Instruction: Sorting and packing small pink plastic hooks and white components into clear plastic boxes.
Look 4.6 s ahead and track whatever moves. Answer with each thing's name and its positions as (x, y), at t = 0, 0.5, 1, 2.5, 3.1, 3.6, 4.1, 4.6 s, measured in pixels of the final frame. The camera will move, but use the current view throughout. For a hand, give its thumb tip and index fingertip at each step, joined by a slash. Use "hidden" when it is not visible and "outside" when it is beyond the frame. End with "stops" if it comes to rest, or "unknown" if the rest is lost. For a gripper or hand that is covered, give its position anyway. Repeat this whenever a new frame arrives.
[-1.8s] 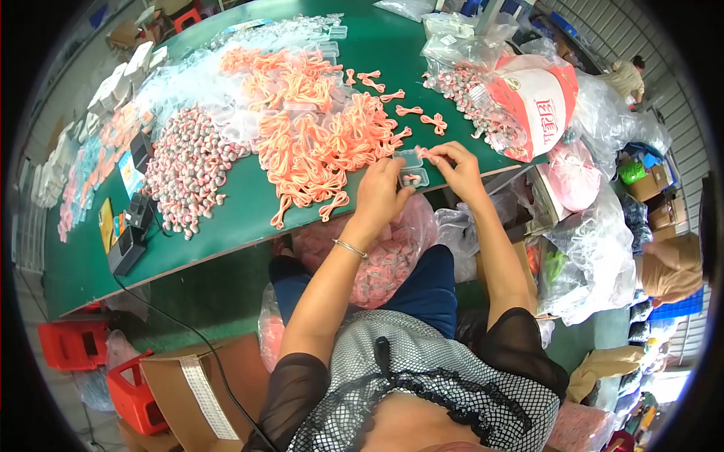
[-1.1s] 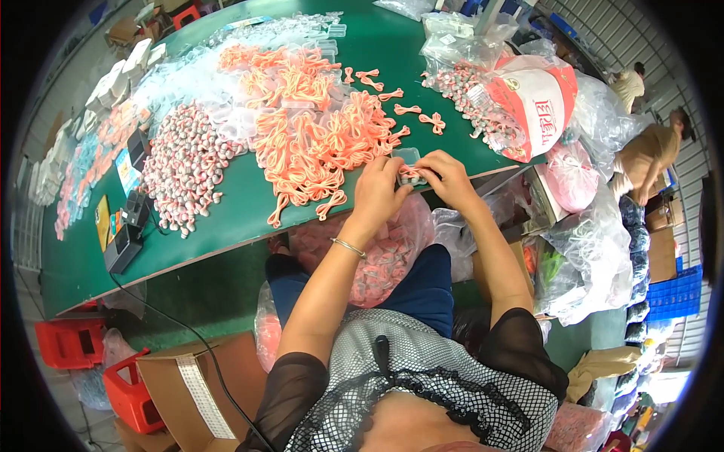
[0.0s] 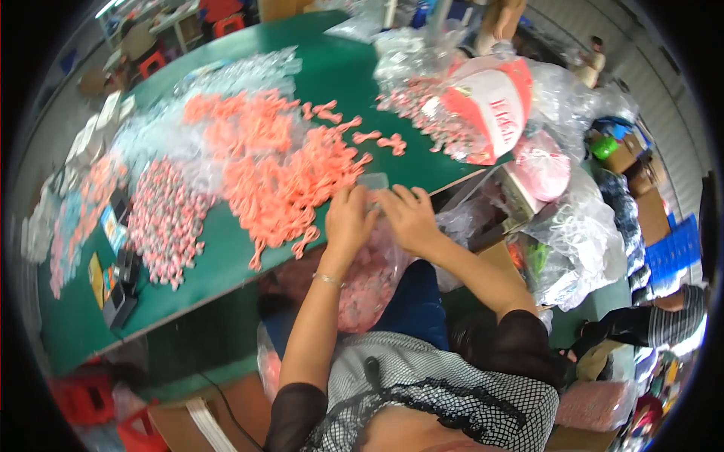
clear plastic hinged box: (372, 190) (375, 194) (375, 199) (366, 199) (373, 199) (375, 201) (380, 203) (365, 235)
left hand: (374, 212)/(364, 190) (375, 213)/(364, 192) (372, 207)/(358, 187) (360, 208)/(353, 197) (366, 206)/(362, 202) (374, 221)/(364, 202) (374, 218)/(372, 193) (364, 239)/(358, 232)
right hand: (389, 217)/(380, 193) (384, 186)/(382, 173) (387, 197)/(388, 190) (378, 205)/(380, 199) (383, 203)/(385, 195) (388, 207)/(385, 199) (384, 215)/(384, 200) (369, 240)/(367, 229)

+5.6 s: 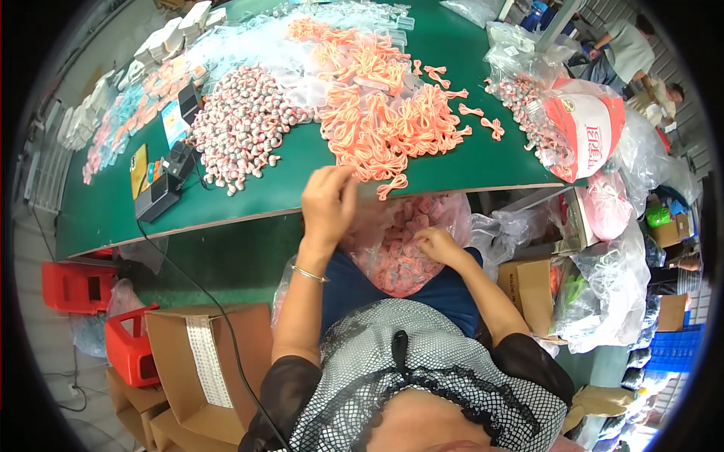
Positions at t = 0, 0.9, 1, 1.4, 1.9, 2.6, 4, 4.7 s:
clear plastic hinged box: hidden (411, 64) (434, 77) (480, 158) (473, 158) (471, 160) (467, 157) (473, 159)
left hand: (353, 178)/(352, 170) (271, 157)/(268, 149) (268, 157)/(270, 155) (289, 146)/(286, 144) (437, 176)/(436, 170) (460, 171)/(459, 164) (468, 180)/(464, 159) (470, 177)/(469, 165)
right hand: (418, 243)/(415, 238) (418, 67)/(420, 58) (439, 79)/(441, 66) (496, 155)/(498, 149) (484, 167)/(489, 171) (520, 128)/(519, 125) (477, 174)/(475, 167) (493, 126)/(492, 123)

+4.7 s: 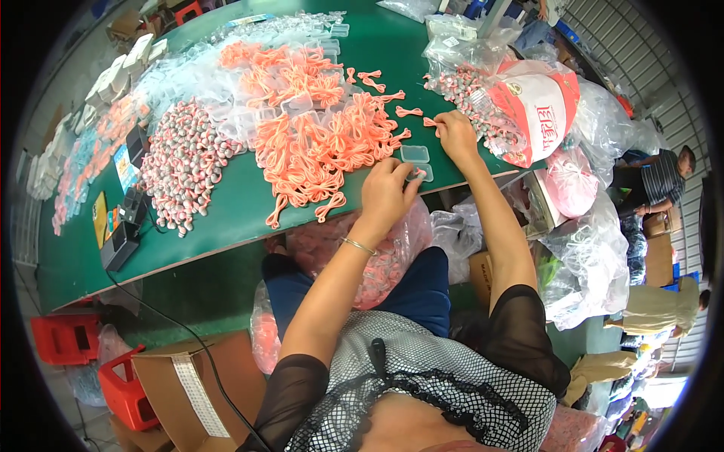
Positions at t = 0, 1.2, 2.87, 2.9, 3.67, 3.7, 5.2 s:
coiled pink cord: (431, 122) (419, 167) (415, 167) (415, 167) (408, 169) (407, 170) hidden
left hand: (416, 182)/(412, 169) (414, 180)/(409, 158) (409, 184)/(402, 167) (409, 185)/(403, 168) (394, 188)/(393, 172) (393, 188)/(392, 172) (408, 182)/(406, 179)
right hand: (437, 123)/(436, 120) (435, 168)/(430, 162) (427, 175)/(429, 166) (427, 175)/(429, 167) (421, 182)/(421, 175) (421, 182)/(420, 175) (382, 244)/(386, 242)

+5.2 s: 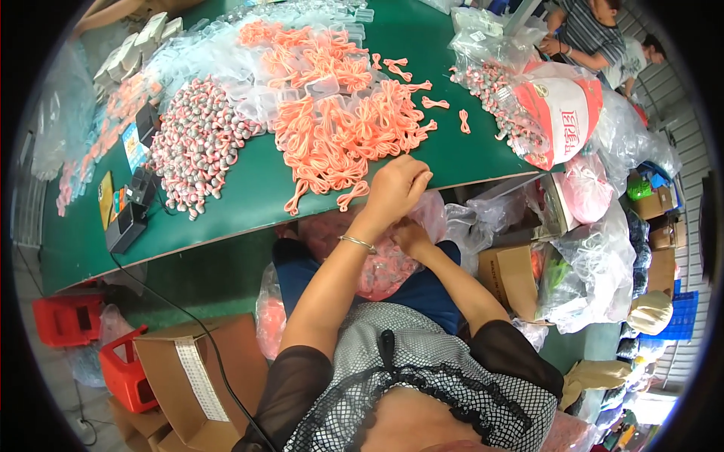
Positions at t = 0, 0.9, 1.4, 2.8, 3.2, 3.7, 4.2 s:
clear plastic hinged box: hidden hidden (385, 82) (441, 158) stops
left hand: (427, 174)/(425, 171) (421, 174)/(419, 170) (421, 173)/(419, 167) (415, 174)/(416, 168) (413, 173)/(415, 166) (248, 141)/(248, 137) (257, 132)/(257, 135)
right hand: (393, 235)/(397, 233) (388, 94)/(385, 96) (394, 86)/(391, 84) (480, 108)/(480, 103) (483, 108)/(481, 104) (476, 110)/(475, 106) (470, 124)/(468, 120)

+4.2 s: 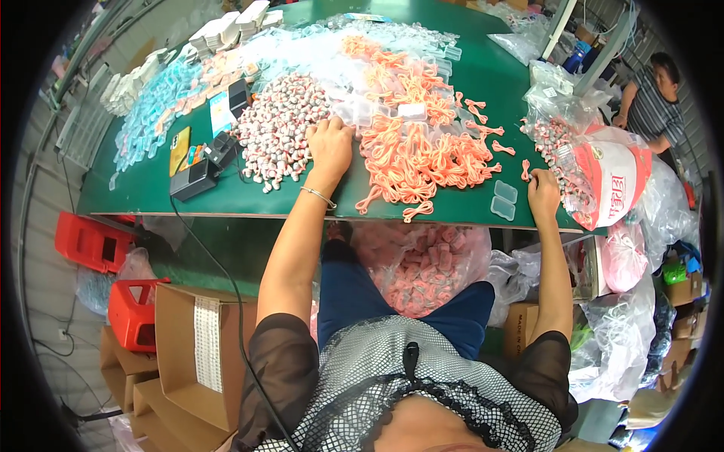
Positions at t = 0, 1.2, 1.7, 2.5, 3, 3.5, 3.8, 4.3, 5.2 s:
small pink and grey clip: hidden hidden hidden hidden (520, 182) (519, 196) (517, 193) (518, 195) (498, 211)
left hand: (350, 133)/(348, 136) (341, 134)/(336, 146) (321, 124)/(321, 139) (318, 134)/(316, 130) (337, 175)/(338, 172) (417, 183)/(417, 174) (495, 202)/(493, 196) (493, 207)/(491, 201) (495, 221)/(493, 204)
right hand: (535, 178)/(535, 174) (537, 179)/(536, 174) (536, 178)/(535, 173) (534, 177)/(533, 172) (522, 185)/(521, 179) (525, 198)/(526, 194) (518, 200)/(518, 193) (519, 199)/(522, 194) (512, 215)/(506, 210)

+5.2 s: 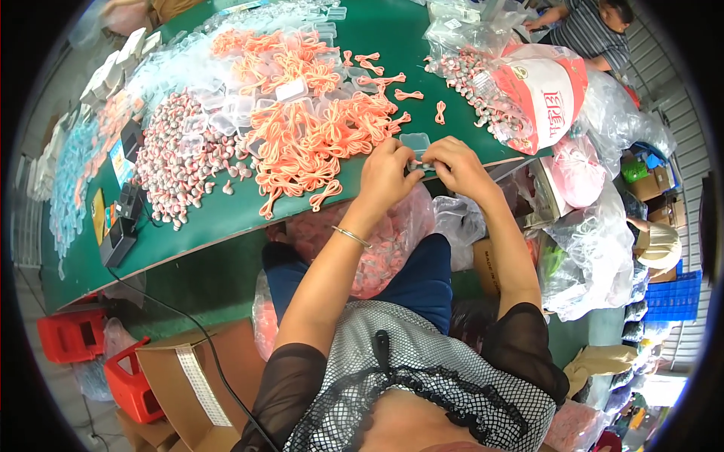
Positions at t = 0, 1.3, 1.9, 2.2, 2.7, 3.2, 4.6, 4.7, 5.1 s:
coiled pink cord: (440, 112) (440, 112) (440, 112) (440, 112) (440, 112) (442, 108) (418, 158) stops
right hand: (437, 163)/(428, 159) (433, 171)/(432, 164) (434, 172)/(433, 163) (431, 176)/(429, 165) (435, 169)/(435, 163) (434, 109)/(447, 110) (430, 161)/(427, 154) stops

